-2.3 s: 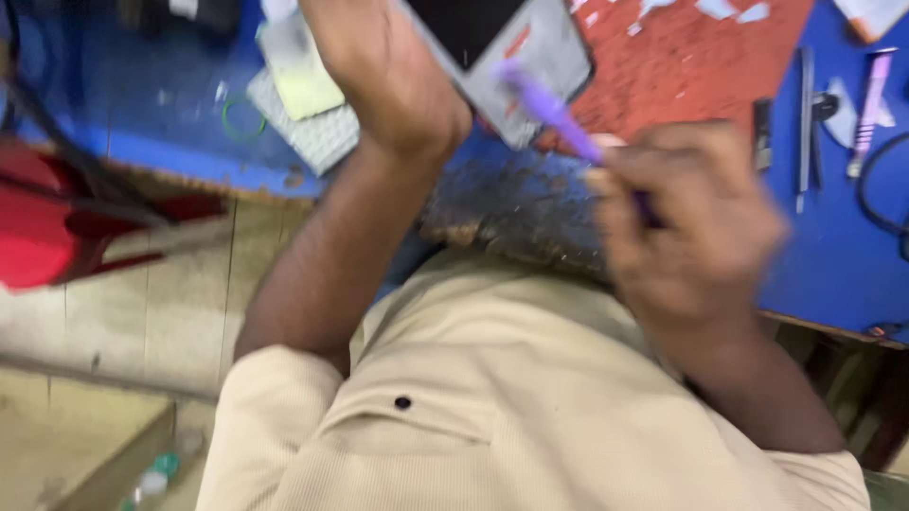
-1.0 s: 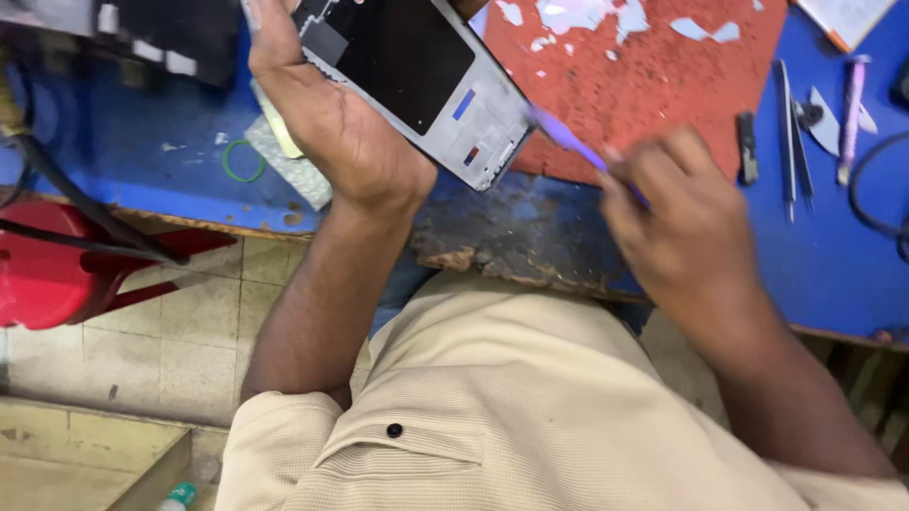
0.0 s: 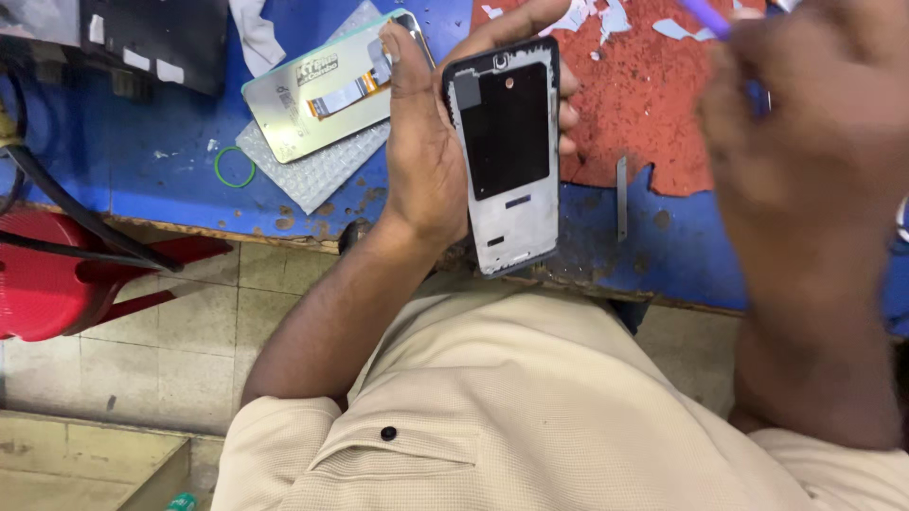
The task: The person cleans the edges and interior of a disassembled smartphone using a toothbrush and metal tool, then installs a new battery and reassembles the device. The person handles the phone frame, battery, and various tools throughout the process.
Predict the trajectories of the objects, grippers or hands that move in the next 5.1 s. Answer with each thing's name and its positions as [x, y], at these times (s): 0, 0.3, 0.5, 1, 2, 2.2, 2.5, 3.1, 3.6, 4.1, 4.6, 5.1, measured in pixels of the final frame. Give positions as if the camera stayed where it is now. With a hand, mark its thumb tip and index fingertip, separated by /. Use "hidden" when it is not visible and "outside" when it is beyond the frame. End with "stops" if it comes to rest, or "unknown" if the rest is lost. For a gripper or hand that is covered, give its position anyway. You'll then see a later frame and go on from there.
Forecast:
smartphone frame: [506, 159] [506, 161] [510, 177] [524, 191] [485, 162] [483, 161] [494, 180] [518, 224] [678, 174] [551, 127] [553, 108] [549, 107]
purple toothbrush: [710, 17] [712, 12] [717, 67] [695, 124] [706, 123] stops
thin metal blade: [622, 199] [622, 199] [622, 199] [622, 199] [622, 199] [622, 199] [626, 171] hidden hidden [633, 120] hidden hidden
left hand: [379, 36]/[555, 23] [399, 25]/[561, 32] [420, 29]/[555, 39] [505, 103]/[567, 66] [398, 73]/[495, 47] [400, 96]/[482, 64] [415, 102]/[502, 82] [455, 78]/[533, 98] [613, 240]/[607, 102] [573, 198]/[532, 77] [586, 165]/[552, 73] [586, 167]/[545, 81]
right hand: [651, 84]/[660, 75] [691, 91]/[711, 88] [737, 126]/[749, 115] [721, 160]/[728, 151] [664, 160]/[670, 160] [627, 191]/[658, 178] [639, 189]/[654, 188] [607, 251]/[603, 242] [641, 234]/[698, 229] [661, 134]/[650, 123] [630, 103]/[623, 100] [623, 105]/[617, 97]

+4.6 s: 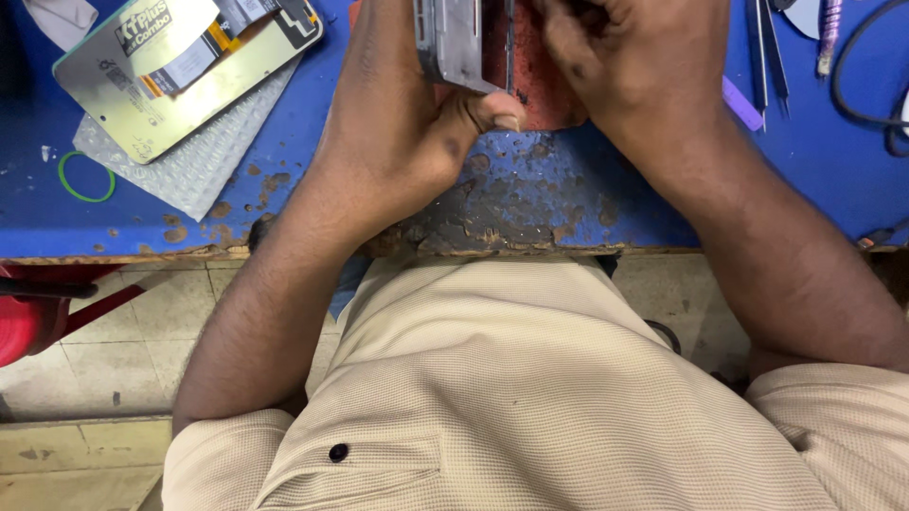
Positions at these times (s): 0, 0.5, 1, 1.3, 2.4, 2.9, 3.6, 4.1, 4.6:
smartphone frame: [463, 35] [459, 34] [456, 43] [457, 48] [492, 201] [439, 149] [483, 175] [426, 148] [265, 61]
purple toothbrush: [739, 102] [739, 102] [739, 102] [739, 102] [739, 102] [739, 102] [739, 102] outside [482, 97]
thin metal blade: hidden hidden hidden hidden hidden [563, 76] [585, 102] [599, 119] hidden
left hand: [520, 107]/outside [520, 109]/outside [522, 117]/[436, 4] [523, 123]/[436, 5] [527, 182]/[507, 159] [522, 187]/[426, 118] [376, 177]/[382, 32] [399, 81]/outside outside
right hand: [569, 9]/[560, 7] [561, 13]/[551, 4] [559, 7]/[555, 17] [557, 26]/[545, 15] [528, 120]/[528, 99] [581, 89]/[577, 70] [539, 162]/outside [644, 13]/outside [542, 134]/[528, 101]

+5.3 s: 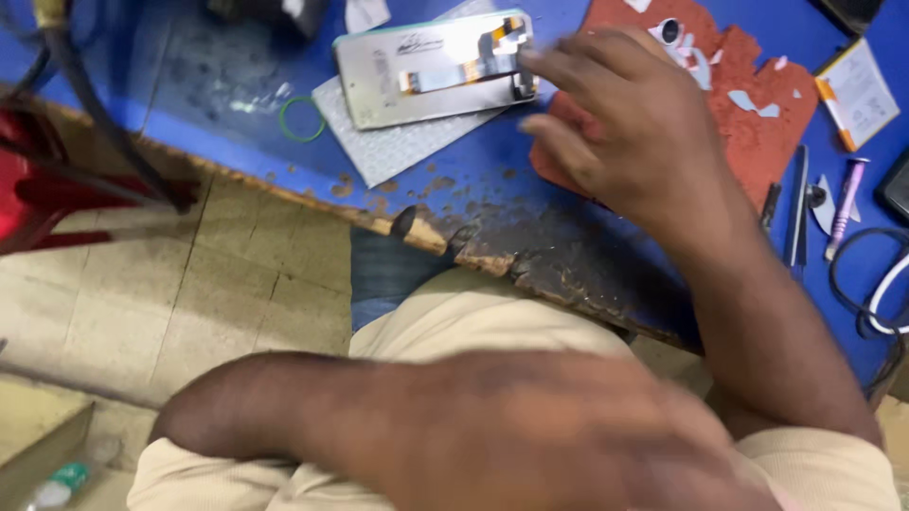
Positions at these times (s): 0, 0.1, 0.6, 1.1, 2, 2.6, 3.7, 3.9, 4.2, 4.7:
smartphone frame: [489, 363] [476, 411] [290, 244] [382, 249] [477, 321] [563, 214] [589, 164] [597, 168] [583, 176] [597, 163]
silver-backed display panel: [435, 71] [435, 71] [395, 89] [408, 136] [465, 74] stops
green-backed black replacement screen: hidden hidden [354, 123] [354, 162] [550, 203] [874, 268] [748, 225] [725, 214] [752, 210] [657, 163]
left hand: [590, 482]/[685, 450] [523, 418]/[601, 371] [299, 208]/[286, 134] [384, 219]/[362, 77] [449, 307]/[477, 104] [511, 124]/[573, 99] [550, 104]/[600, 87] [560, 113]/[608, 93] [530, 97]/[585, 92] [651, 194]/[630, 106]
right hand: [541, 137]/[543, 75] [489, 139]/[461, 51] [471, 153]/[426, 23] [472, 223]/[475, 81] [579, 329]/[621, 122] [819, 332]/outside [662, 287]/[840, 191] [641, 279]/[813, 179] [667, 276]/[858, 193] [601, 236]/[724, 119]

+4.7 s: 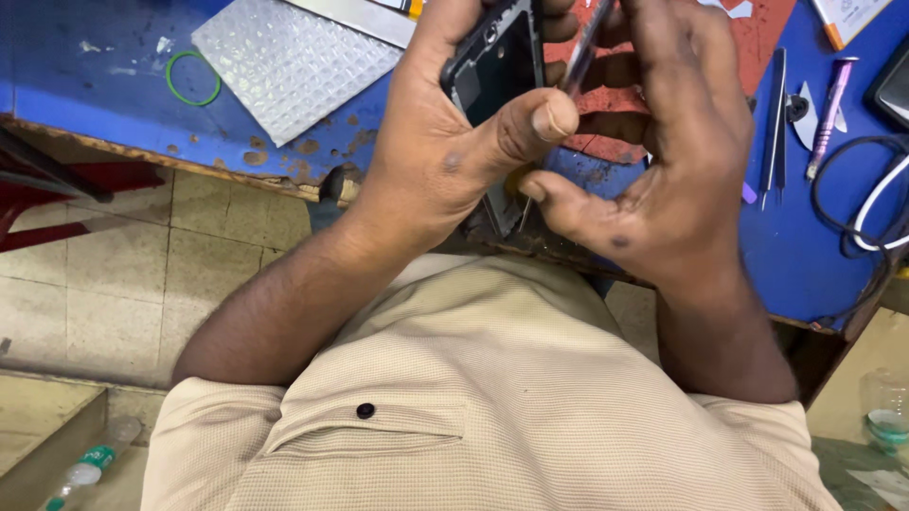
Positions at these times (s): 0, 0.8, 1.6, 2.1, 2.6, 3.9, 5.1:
smartphone frame: [497, 85] [477, 111] [490, 109] [488, 107] [479, 107] [475, 109] [471, 123]
green-backed black replacement screen: [571, 78] [528, 72] [542, 67] [539, 70] [526, 73] [523, 66] [511, 78]
left hand: [554, 116]/[535, 7] outside outside [445, 6]/outside outside outside [427, 17]/outside
right hand: [528, 174]/[644, 10] [646, 166]/[680, 123] [504, 221]/[546, 165] [510, 206]/[553, 188] [511, 210]/[575, 182] [501, 214]/[540, 159] [500, 209]/[514, 174]

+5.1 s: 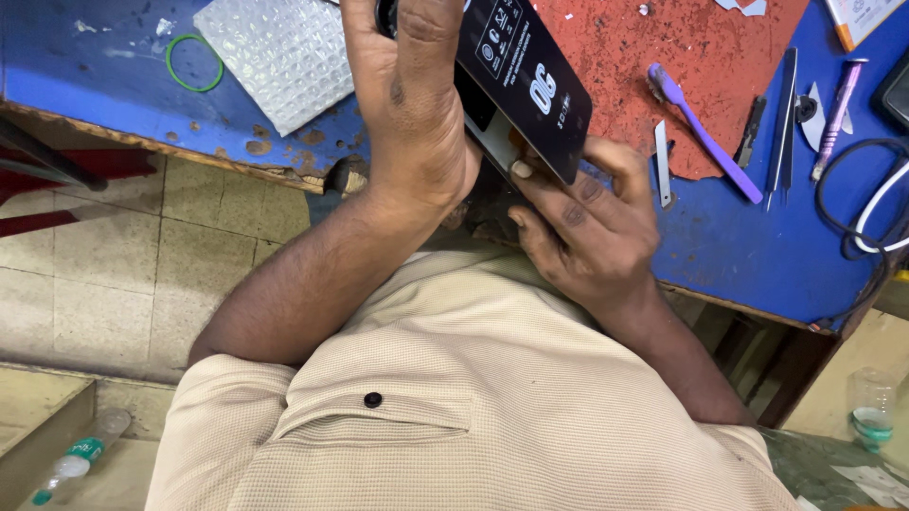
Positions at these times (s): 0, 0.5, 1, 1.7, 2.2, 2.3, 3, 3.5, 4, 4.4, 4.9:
smartphone frame: [483, 116] [490, 149] [477, 100] [485, 82] [504, 104] [504, 108] [514, 112] [510, 94] [519, 87] [506, 63] [514, 103]
green-backed black replacement screen: [525, 71] [515, 74] [495, 69] [484, 76] [503, 101] [504, 105] [505, 124] [510, 84] [519, 77] hidden hidden
left hand: [443, 6]/outside outside outside [484, 13]/outside [502, 44]/outside [499, 42]/outside [458, 98]/[440, 40] [511, 45]/outside [517, 12]/outside [440, 45]/[531, 31] [428, 49]/[552, 77]
right hand: [508, 205]/[524, 169] [531, 201]/[551, 190] [502, 189]/[549, 111] [517, 195]/[572, 104] [568, 195]/[570, 165] [573, 196]/[574, 163] [594, 192]/[613, 161] [589, 146]/[571, 119] [555, 178]/[560, 111] [567, 151]/[562, 137] [598, 192]/[623, 177]

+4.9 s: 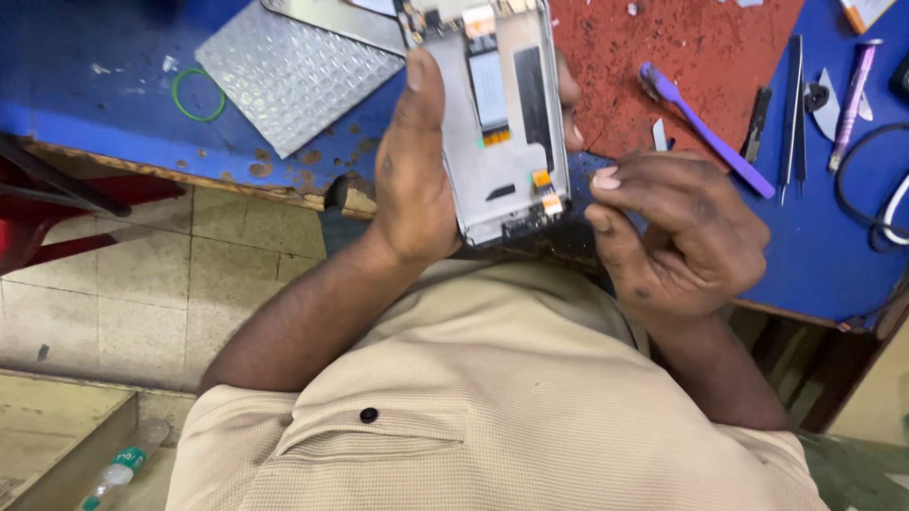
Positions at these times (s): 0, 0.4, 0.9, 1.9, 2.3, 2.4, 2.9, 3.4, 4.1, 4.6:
smartphone frame: [494, 114] [532, 116] [526, 117] [532, 107] [530, 106] [528, 108] [527, 96] [513, 91] [527, 134] [525, 156]
left hand: [401, 67]/[533, 85] [491, 151]/[544, 162] [462, 118]/[509, 84] [462, 96]/[551, 92] [469, 100]/[555, 89] [472, 102]/[552, 89] [481, 115]/[549, 87] [480, 133]/[529, 60] [481, 129]/[544, 100] [538, 149]/[569, 120]
right hand: [589, 197]/[613, 181] [540, 150]/[586, 105] [514, 145]/[565, 98] [530, 145]/[572, 105] [530, 140]/[567, 91] [527, 141]/[564, 88] [525, 140]/[552, 92] [515, 152]/[524, 103] [557, 163]/[563, 122] [638, 131]/[650, 90]

